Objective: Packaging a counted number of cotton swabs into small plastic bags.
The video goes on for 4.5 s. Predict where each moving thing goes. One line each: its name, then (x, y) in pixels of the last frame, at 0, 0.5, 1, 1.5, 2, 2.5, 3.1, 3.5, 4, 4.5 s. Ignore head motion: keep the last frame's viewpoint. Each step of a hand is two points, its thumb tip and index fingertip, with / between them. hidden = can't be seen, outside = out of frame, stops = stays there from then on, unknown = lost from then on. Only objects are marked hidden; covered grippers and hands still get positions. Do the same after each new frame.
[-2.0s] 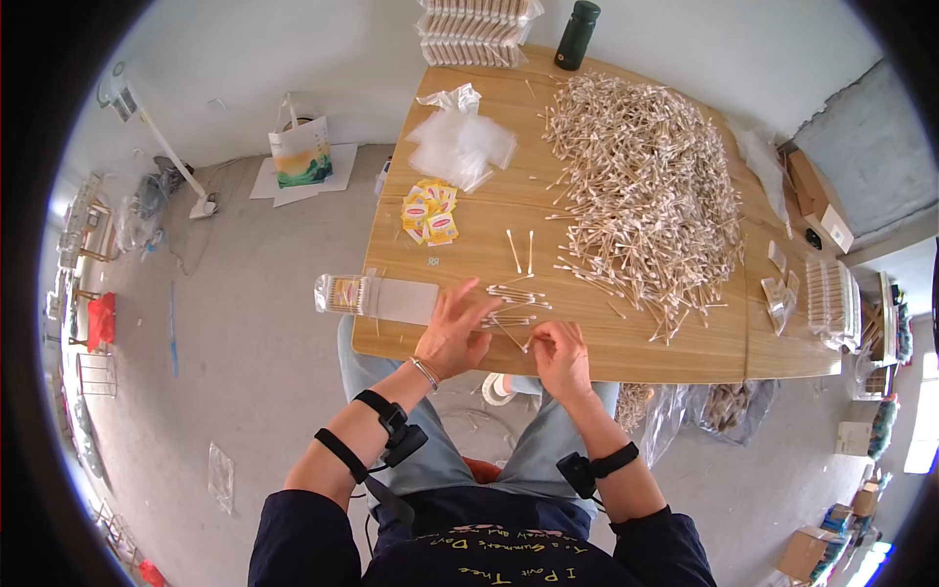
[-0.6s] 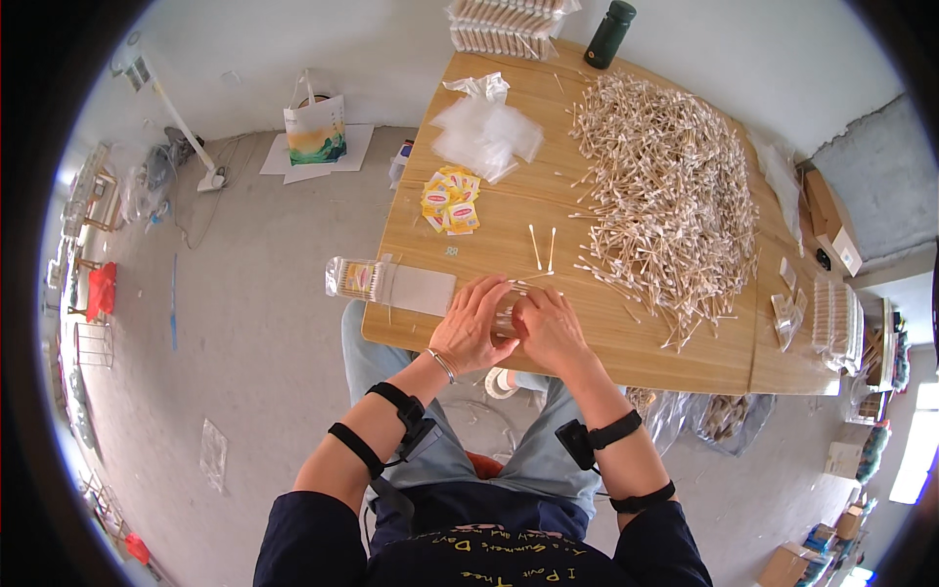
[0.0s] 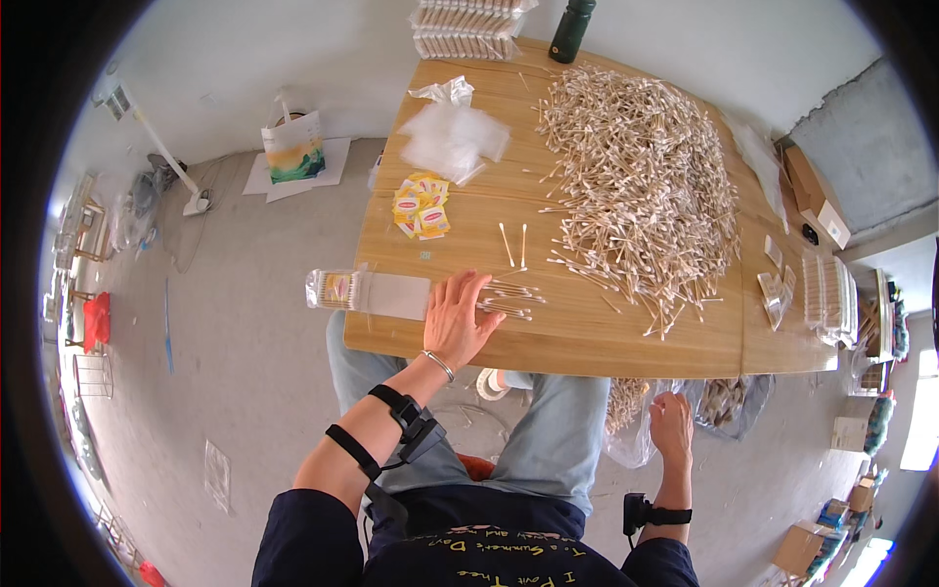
small bunch of cotton swabs: (509, 299) (506, 300) (500, 301) (507, 299) (507, 299) (500, 301) (503, 304) (507, 304) (494, 303) (484, 305)
left hand: (496, 317)/(486, 276) (491, 319)/(491, 305) (481, 306)/(478, 286) (501, 325)/(503, 319) (489, 401)/(484, 401) (491, 336)/(495, 301) (508, 328)/(492, 274) (480, 293)/(467, 262) (453, 285)/(461, 258) unknown
right hand: (657, 404)/(660, 401) (529, 299)/(529, 297) (524, 300)/(525, 296) (512, 348)/(517, 343) (531, 333)/(531, 336) (513, 308)/(517, 303) (517, 282)/(513, 278) (543, 290)/(544, 268) (518, 293)/(537, 262) (468, 345)/(501, 290)

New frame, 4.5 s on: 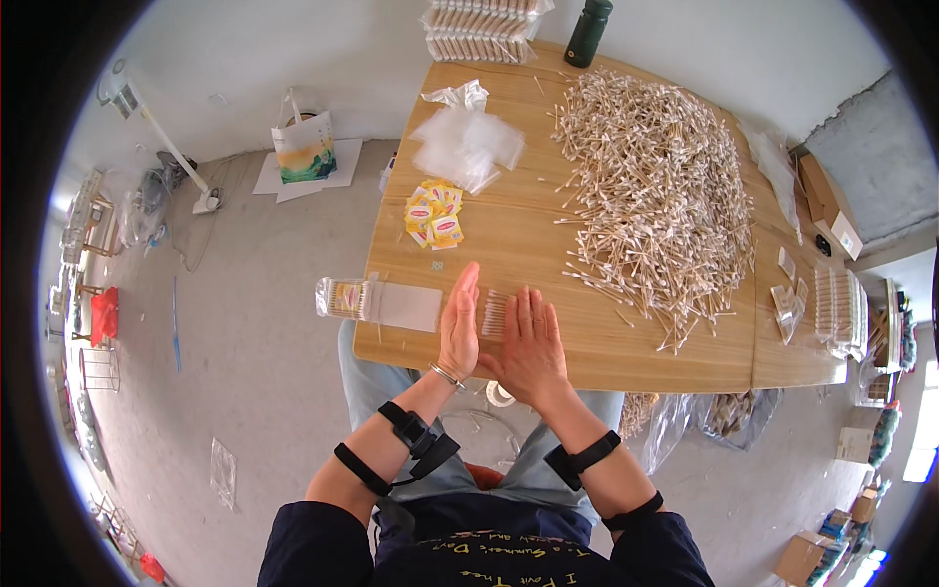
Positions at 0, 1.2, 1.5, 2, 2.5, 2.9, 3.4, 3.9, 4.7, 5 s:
right hand: (480, 354)/(515, 299) (606, 287)/(608, 279) (608, 268)/(612, 267) (578, 272)/(579, 269) (533, 307)/(523, 293) (560, 300)/(562, 277) (526, 323)/(557, 285) (502, 325)/(532, 284) (475, 358)/(515, 301) (474, 359)/(519, 296)

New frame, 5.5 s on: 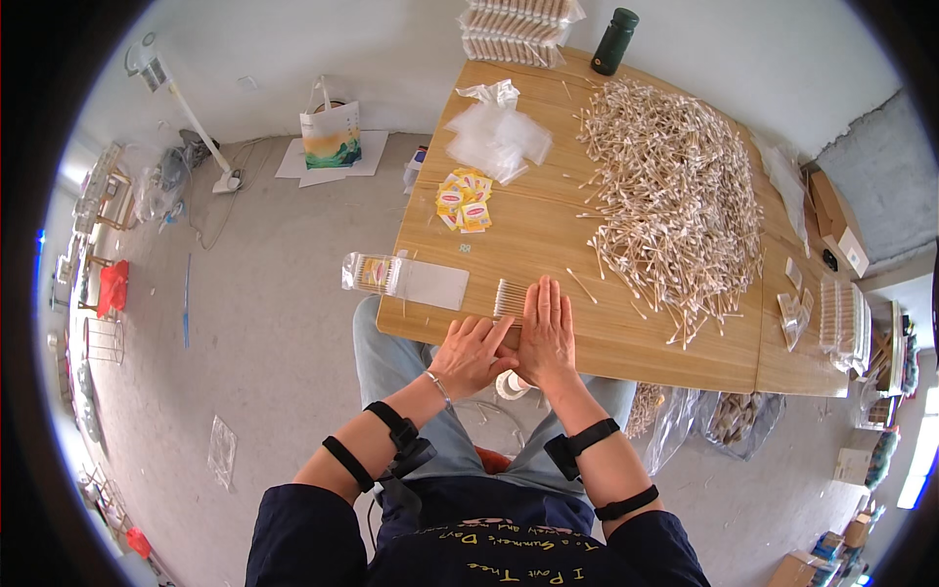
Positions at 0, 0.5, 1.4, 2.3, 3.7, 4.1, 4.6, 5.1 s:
small bunch of cotton swabs: (512, 301) (512, 300) (513, 303) (516, 305) (503, 311) (498, 316) (495, 315) (453, 291)
left hand: (514, 364)/(512, 317) (525, 361)/(512, 307) (533, 353)/(509, 302) (528, 334)/(509, 291) unknown
right hand: (497, 341)/(538, 284) (496, 342)/(537, 285) (508, 336)/(536, 286) (509, 331)/(535, 287) (484, 344)/(531, 290) (483, 347)/(520, 301) (487, 344)/(516, 302) (439, 320)/(469, 282)

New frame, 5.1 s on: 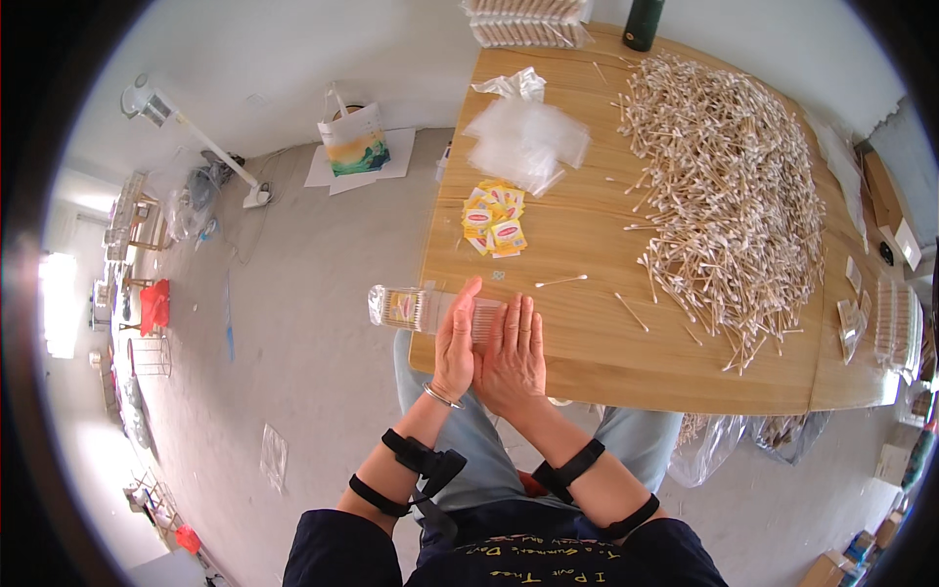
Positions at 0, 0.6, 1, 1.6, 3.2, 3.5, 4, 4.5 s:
small bunch of cotton swabs: (489, 321) (470, 319) (462, 317) (461, 318) (440, 314) hidden hidden hidden
left hand: (458, 310)/(473, 281) (445, 312)/(460, 282) (431, 305)/(451, 275) (440, 304)/(452, 277) (388, 288)/(409, 269) (393, 285)/(413, 268) (382, 276)/(404, 261) (410, 283)/(419, 265)
right hand: (476, 350)/(506, 307) (458, 348)/(487, 305) (454, 344)/(482, 299) (453, 347)/(478, 299) (435, 309)/(459, 265) (414, 305)/(440, 259) (443, 290)/(453, 257) (416, 295)/(426, 259)

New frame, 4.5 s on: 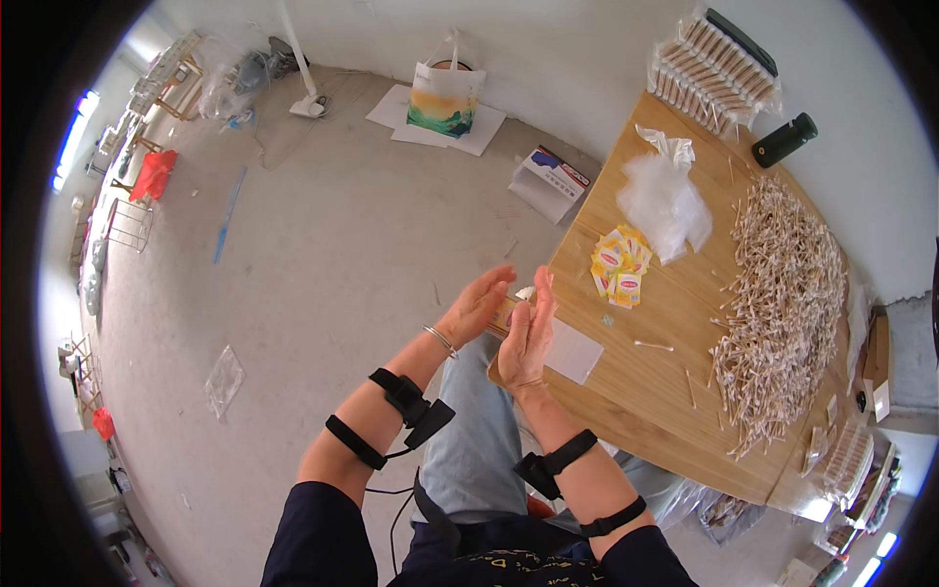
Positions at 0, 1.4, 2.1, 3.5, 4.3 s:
clear swab bag with yellow label: (506, 313) (490, 303) (491, 304) (504, 304) (461, 292)
left hand: (506, 283)/(511, 266) (505, 305)/(504, 304) (503, 304)/(501, 305) (504, 282)/(505, 300) (455, 263)/(451, 281)
right hand: (526, 305)/(543, 271) (509, 299)/(517, 275) (515, 299)/(519, 278) (520, 302)/(521, 281) (490, 300)/(534, 265)

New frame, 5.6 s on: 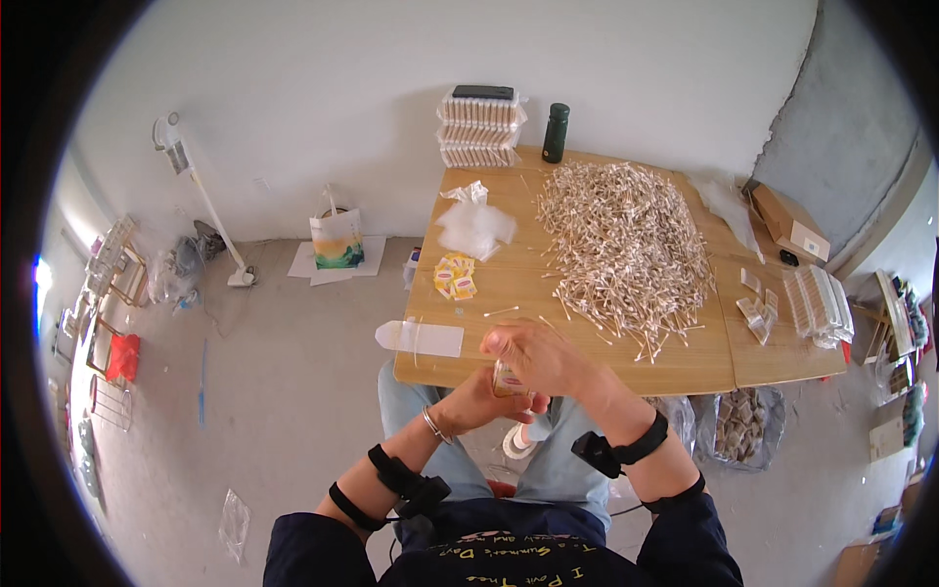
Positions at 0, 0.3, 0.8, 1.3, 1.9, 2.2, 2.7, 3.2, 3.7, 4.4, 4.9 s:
left hand: (534, 405)/(542, 392) (534, 406)/(544, 391) (518, 396)/(524, 386) (517, 402)/(520, 390) (517, 402)/(519, 388) (518, 397)/(518, 378) (514, 408)/(521, 391) (526, 392)/(528, 378) (513, 370)/(514, 368) (511, 372)/(512, 363) (515, 366)/(513, 357)
right hand: (486, 340)/(496, 356) (495, 339)/(496, 367) (514, 376)/(507, 364) (511, 376)/(512, 366) (514, 375)/(517, 371) (517, 377)/(523, 369) (521, 383)/(519, 361) (526, 370)/(521, 364) (526, 368)/(526, 367) (531, 373)/(532, 361) (533, 369)/(532, 354)

